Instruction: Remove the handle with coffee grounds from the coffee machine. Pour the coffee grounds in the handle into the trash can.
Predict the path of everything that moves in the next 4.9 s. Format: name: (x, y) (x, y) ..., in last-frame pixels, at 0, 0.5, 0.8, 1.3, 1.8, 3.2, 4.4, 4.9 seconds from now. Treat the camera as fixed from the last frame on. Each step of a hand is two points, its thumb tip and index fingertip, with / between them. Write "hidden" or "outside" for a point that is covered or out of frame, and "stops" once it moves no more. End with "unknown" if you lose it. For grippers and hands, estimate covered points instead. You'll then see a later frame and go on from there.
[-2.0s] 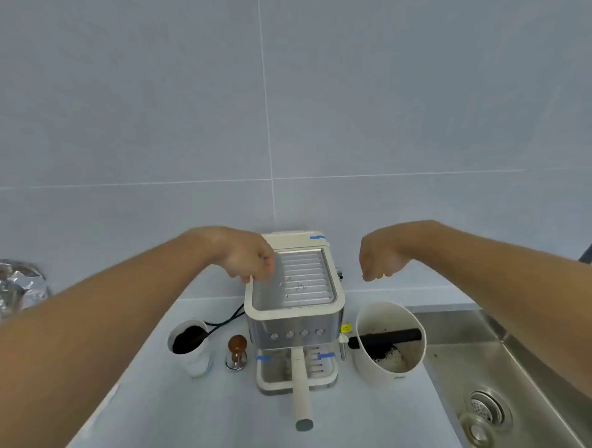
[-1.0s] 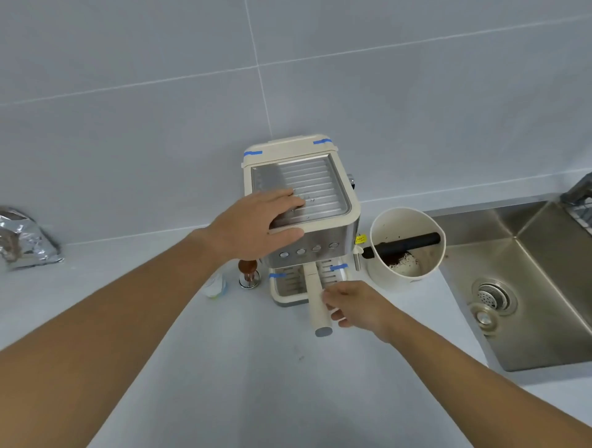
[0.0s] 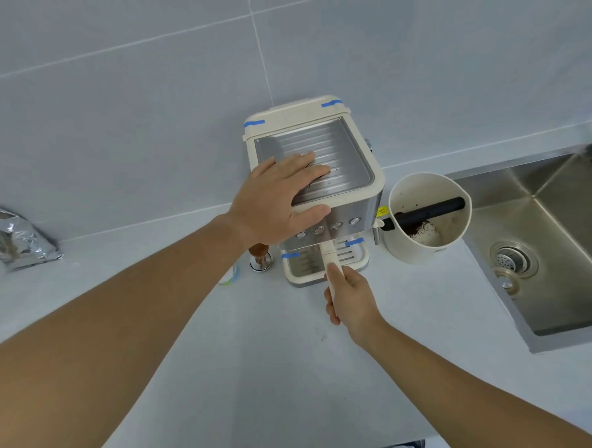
cream-handled portafilter: (332, 263) (321, 265) (293, 263) (276, 258) (298, 269) (446, 289) (466, 214) (445, 215)
left hand: (324, 202)/(325, 165) (325, 201)/(326, 164) (325, 202)/(326, 165) (324, 202)/(325, 164) (324, 202)/(325, 164) (385, 172)/(365, 149) (389, 166)/(362, 147) (390, 164)/(363, 149)
right hand: (331, 264)/(328, 285) (316, 269)/(310, 283) (282, 262)/(279, 271) (265, 252)/(266, 252) (277, 278)/(279, 275) (436, 316)/(426, 311) (460, 236)/(459, 234) (445, 245)/(454, 232)

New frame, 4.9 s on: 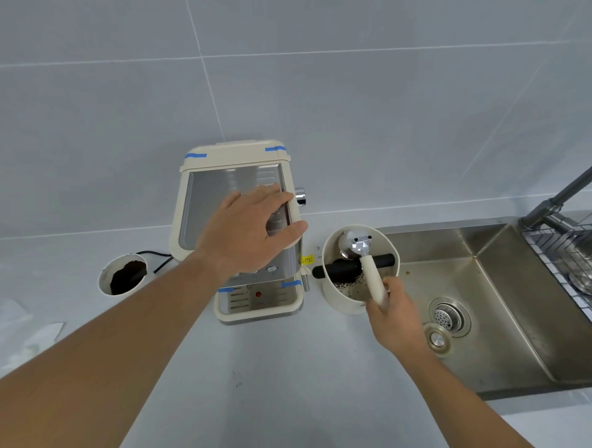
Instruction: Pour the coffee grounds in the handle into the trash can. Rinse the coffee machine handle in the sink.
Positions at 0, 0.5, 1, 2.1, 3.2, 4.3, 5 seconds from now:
cream-handled portafilter: (370, 271) (373, 272) (373, 271) (384, 270) (424, 283) outside outside
left hand: (303, 220)/(290, 199) (304, 221)/(290, 196) (303, 224)/(290, 197) (301, 225)/(290, 195) (306, 229)/(298, 200) outside outside/(591, 266)
right hand: (370, 300)/(379, 289) (371, 301)/(378, 284) (370, 301)/(378, 284) (377, 294)/(377, 283) (421, 295)/(404, 294) outside outside

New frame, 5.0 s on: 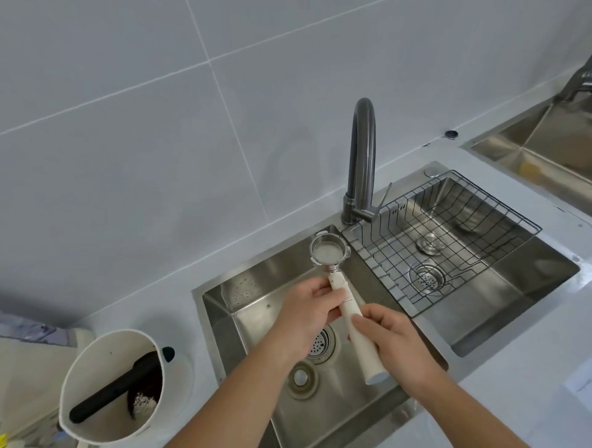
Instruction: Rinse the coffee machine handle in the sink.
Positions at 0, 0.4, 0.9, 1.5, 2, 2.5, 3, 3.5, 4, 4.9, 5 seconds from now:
cream-handled portafilter: (349, 303) (354, 299) (354, 294) (357, 290) (354, 292) (348, 296) (340, 284) (352, 291) (352, 296) (359, 301) (361, 301)
left hand: (347, 294)/(349, 287) (352, 290)/(354, 282) (354, 286)/(354, 275) (356, 282)/(356, 271) (354, 284)/(355, 272) (351, 287)/(357, 279) (342, 277)/(348, 263) (351, 278)/(355, 276) (355, 277)/(341, 279) (356, 287)/(363, 286) (359, 289)/(366, 285)
right hand: (348, 319)/(345, 326) (371, 280)/(372, 304) (385, 196)/(393, 177) (386, 196)/(385, 187) (388, 202)/(389, 193) (375, 246)/(371, 241) (333, 312)/(338, 305) (347, 304)/(350, 309) (358, 308)/(342, 315) (360, 324)/(357, 314) (361, 325)/(361, 314)

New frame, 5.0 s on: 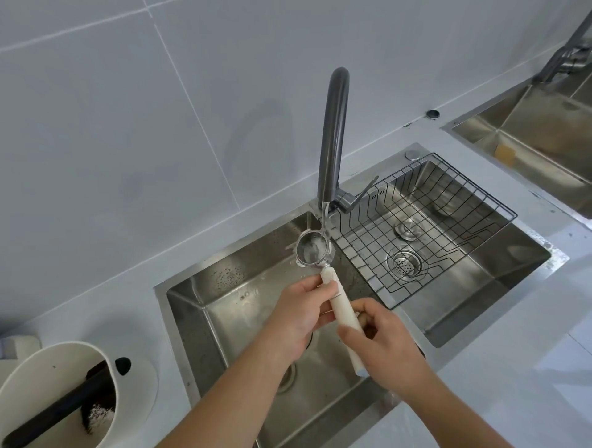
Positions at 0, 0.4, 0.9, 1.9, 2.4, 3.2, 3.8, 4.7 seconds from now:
cream-handled portafilter: (339, 299) (332, 292) (339, 299) (301, 295) (277, 296) (276, 297) (277, 296) (261, 313)
left hand: (336, 285)/(344, 281) (331, 285)/(330, 268) (335, 283)/(343, 281) (306, 283)/(300, 277) (294, 286)/(280, 275) (278, 283)/(285, 282) (280, 285)/(290, 284) (260, 300)/(271, 299)
right hand: (339, 327)/(339, 314) (335, 322)/(321, 309) (342, 320)/(335, 312) (332, 322)/(327, 305) (365, 257)/(361, 250) (362, 205)/(352, 187) (362, 200)/(363, 181) (355, 212)/(358, 193)

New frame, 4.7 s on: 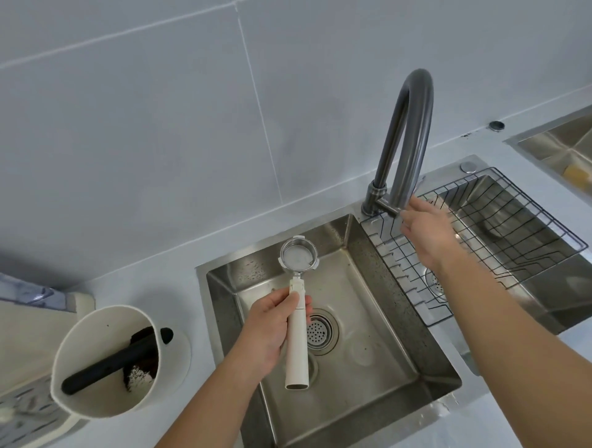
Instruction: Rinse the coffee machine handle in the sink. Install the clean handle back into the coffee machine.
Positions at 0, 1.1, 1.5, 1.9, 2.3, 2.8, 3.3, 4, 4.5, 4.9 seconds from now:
cream-handled portafilter: (297, 309) (198, 398) outside outside outside outside outside outside outside outside
left hand: (298, 296)/(308, 296) (193, 376)/(210, 372) outside/(104, 437) outside outside outside outside outside outside outside
right hand: (402, 220)/(406, 201) (201, 447)/(206, 430) outside outside outside outside outside outside outside outside

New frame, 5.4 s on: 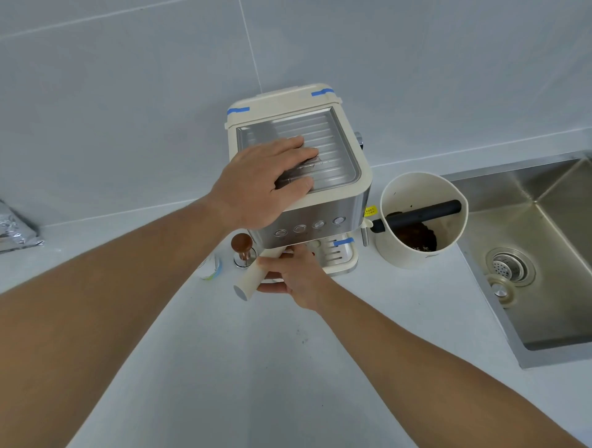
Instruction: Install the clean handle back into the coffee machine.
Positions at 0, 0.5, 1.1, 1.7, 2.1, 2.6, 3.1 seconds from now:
cream-handled portafilter: (266, 260) (272, 262) (259, 258) (281, 263) (309, 263) (319, 263) (318, 263)
right hand: (255, 263)/(264, 249) (255, 272)/(272, 255) (246, 263)/(264, 245) (267, 278)/(274, 255) (290, 294)/(292, 260) (304, 298)/(300, 258) (310, 290)/(311, 263)

